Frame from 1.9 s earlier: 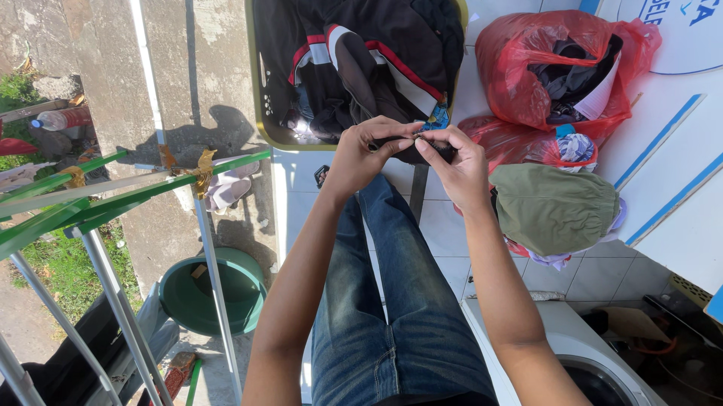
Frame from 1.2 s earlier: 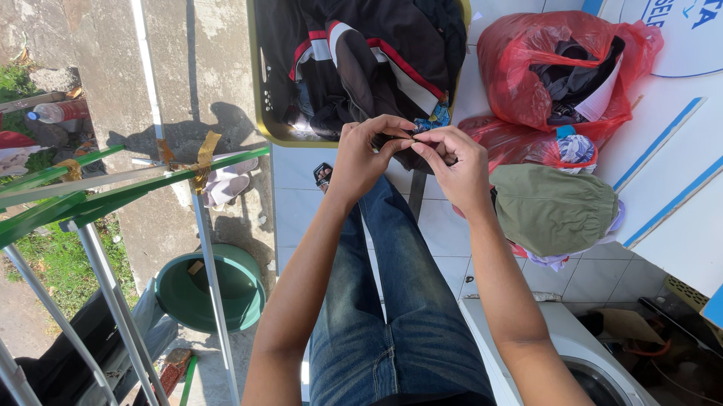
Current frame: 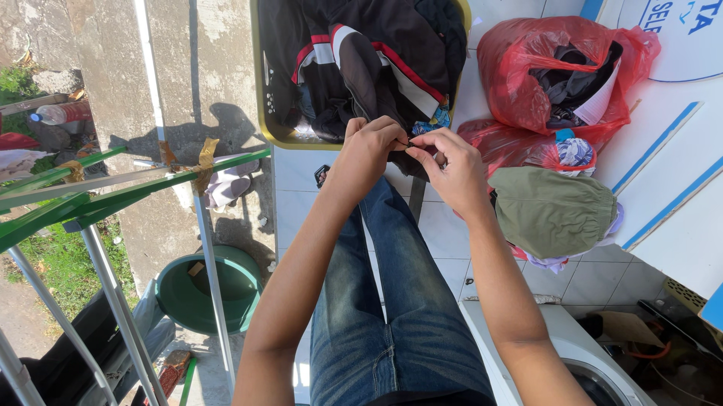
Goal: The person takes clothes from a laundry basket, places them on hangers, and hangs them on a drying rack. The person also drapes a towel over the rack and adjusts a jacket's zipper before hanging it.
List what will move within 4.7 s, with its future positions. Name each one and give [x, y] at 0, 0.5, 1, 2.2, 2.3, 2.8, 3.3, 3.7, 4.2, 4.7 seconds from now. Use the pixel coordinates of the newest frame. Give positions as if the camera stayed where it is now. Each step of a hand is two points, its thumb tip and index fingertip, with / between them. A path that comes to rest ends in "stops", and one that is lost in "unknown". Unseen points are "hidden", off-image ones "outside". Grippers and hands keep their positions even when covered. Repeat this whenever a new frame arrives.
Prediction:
black jacket with red and white stripes: [366, 68] [358, 67] [352, 80] [308, 175] [306, 175] [300, 178] [304, 176] [307, 174] [313, 167] [329, 157]
left hand: [401, 143]/[400, 143] [406, 141]/[405, 116] [367, 182]/[362, 176] [379, 233]/[374, 213] [378, 228]/[371, 213] [376, 235]/[364, 216] [372, 240]/[352, 208] [380, 232]/[357, 206] [447, 276]/[418, 217] [433, 240]/[426, 206]
right hand: [410, 150]/[417, 141] [419, 141]/[425, 132] [406, 159]/[400, 142] [390, 220]/[381, 214] [388, 223]/[378, 217] [384, 219]/[375, 213] [384, 217]/[375, 209] [386, 216]/[376, 208] [419, 203]/[413, 170] [447, 209]/[440, 187]

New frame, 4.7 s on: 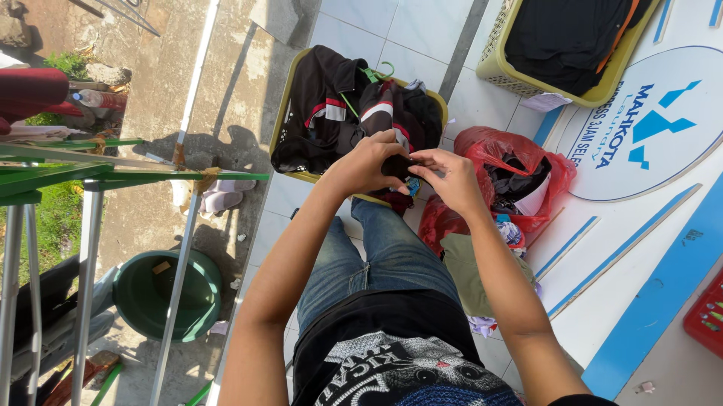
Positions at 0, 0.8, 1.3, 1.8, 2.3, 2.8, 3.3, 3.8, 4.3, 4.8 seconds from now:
left hand: [404, 183]/[404, 160] [400, 153]/[397, 149] [400, 154]/[396, 152] [401, 164]/[398, 156] [401, 159]/[396, 154] [398, 158]/[394, 153] [399, 157]/[394, 153] [399, 152]/[392, 154] [398, 152]/[390, 153] [392, 161]/[391, 154]
right hand: [415, 169]/[413, 154] [410, 157]/[415, 145] [409, 157]/[410, 149] [407, 173]/[401, 161] [406, 165]/[406, 155] [406, 164]/[404, 152] [406, 163]/[407, 154] [403, 161]/[406, 153] stops

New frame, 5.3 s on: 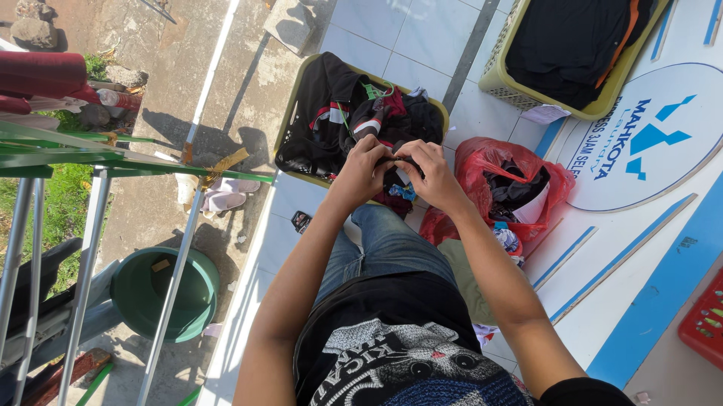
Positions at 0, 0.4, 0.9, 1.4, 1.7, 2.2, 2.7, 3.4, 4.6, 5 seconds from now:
left hand: [390, 164]/[390, 157] [391, 165]/[389, 159] [382, 155]/[385, 145] [381, 156]/[383, 146] [378, 157]/[383, 145] [379, 156]/[378, 150] [375, 152]/[375, 147] [376, 152]/[374, 150] [374, 163]/[381, 142] [375, 161]/[382, 150]
right hand: [397, 164]/[398, 155] [397, 160]/[395, 152] [399, 170]/[403, 156] [399, 157]/[401, 156] [392, 159]/[394, 153] [391, 159]/[394, 155] [388, 160]/[390, 154] [383, 159]/[385, 153] [390, 155]/[389, 154] [385, 161]/[384, 156]

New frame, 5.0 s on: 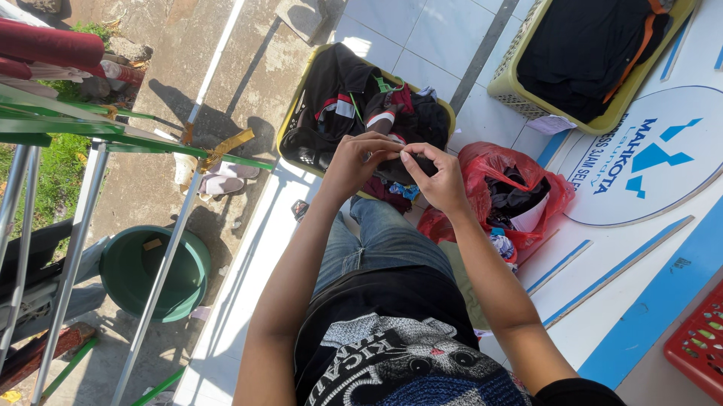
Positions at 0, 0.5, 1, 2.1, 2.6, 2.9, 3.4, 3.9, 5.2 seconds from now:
black jacket with red and white stripes: [364, 113] [364, 129] [371, 120] [398, 114] [376, 119] [357, 133] [354, 153] [317, 124] outside
green plastic hanger: [385, 85] [385, 85] [385, 85] [402, 92] [386, 50] [384, 66] [401, 78] [289, 57] outside
left hand: [395, 155]/[402, 145] [384, 161]/[379, 151] [354, 147]/[357, 135] [359, 122]/[357, 83] [317, 88]/[306, 76] [322, 91]/[309, 69] [283, 80]/[280, 62] [226, 82]/[215, 53] outside
right hand: [404, 156]/[403, 151] [383, 223]/[379, 216] [412, 140]/[407, 137] [400, 103]/[395, 91] [448, 93]/[450, 55] [435, 91]/[436, 68] [441, 103]/[446, 86] [358, 75]/[354, 55] outside

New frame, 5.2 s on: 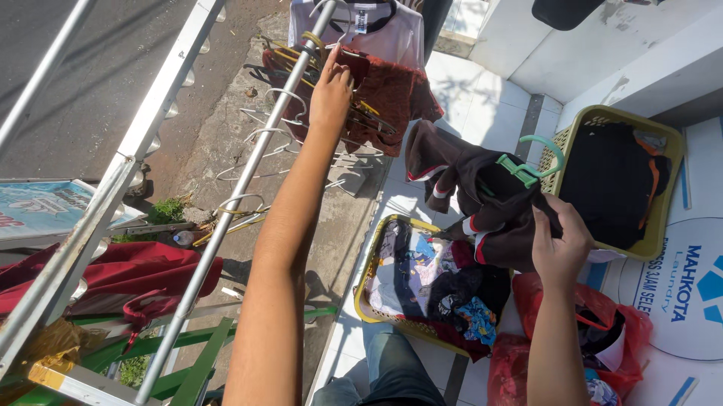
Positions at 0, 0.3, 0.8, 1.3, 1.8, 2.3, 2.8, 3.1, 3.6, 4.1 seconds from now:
black jacket with red and white stripes: [488, 197] [454, 176] [349, 128] [313, 106] [335, 130] [335, 130] [335, 130] [335, 130] [335, 130] hidden
green plastic hanger: [522, 169] [469, 129] [323, 67] [311, 69] [306, 52] hidden hidden hidden hidden hidden
bunch of wire hangers: [330, 99] [310, 132] [298, 145] [291, 143] [243, 282] [243, 282] [243, 282] [243, 282] [243, 282] hidden
left hand: [344, 90]/[343, 72] [333, 130]/[330, 120] [323, 163]/[322, 140] [333, 164]/[329, 129] [392, 293]/[407, 255] outside outside outside outside/[394, 394] [385, 358]/[379, 328]
right hand: [537, 206]/[543, 196] [496, 166]/[500, 157] [373, 101]/[369, 85] [352, 116]/[357, 91] [401, 292]/[424, 261] outside outside outside outside [417, 333]/[430, 312]

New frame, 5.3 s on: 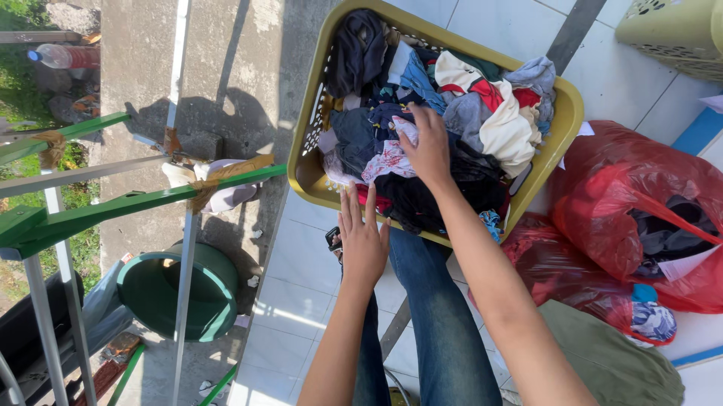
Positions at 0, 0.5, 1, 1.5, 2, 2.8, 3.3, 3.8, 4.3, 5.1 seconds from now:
blue-gray denim garment: [357, 138] [357, 138] [357, 138] [357, 138] [357, 138] [375, 198] [391, 231] [438, 284] outside outside
lavender garment: hidden [342, 134] [342, 134] [342, 134] [379, 167] [440, 160] [419, 106] [419, 106] [419, 106] hidden
dark charcoal garment: hidden hidden [407, 156] [404, 175] [401, 195] [401, 195] [466, 288] hidden hidden hidden
green, cream and red garment: [495, 111] [498, 98] [553, 157] stops
left hand: [389, 221]/[371, 183] [374, 225]/[350, 193] [366, 214]/[359, 180] [369, 228]/[348, 202] [369, 249]/[347, 229] [364, 213]/[363, 213] [377, 248]/[386, 244] [423, 293]/[443, 292] outside outside
right hand: [401, 133]/[411, 104] [417, 123]/[424, 92] [392, 208]/[389, 177] [371, 150]/[373, 102] [433, 175]/[426, 161] [510, 213]/[511, 186] [515, 265]/[521, 236] [522, 295]/[576, 245] [464, 285]/[536, 220] unknown

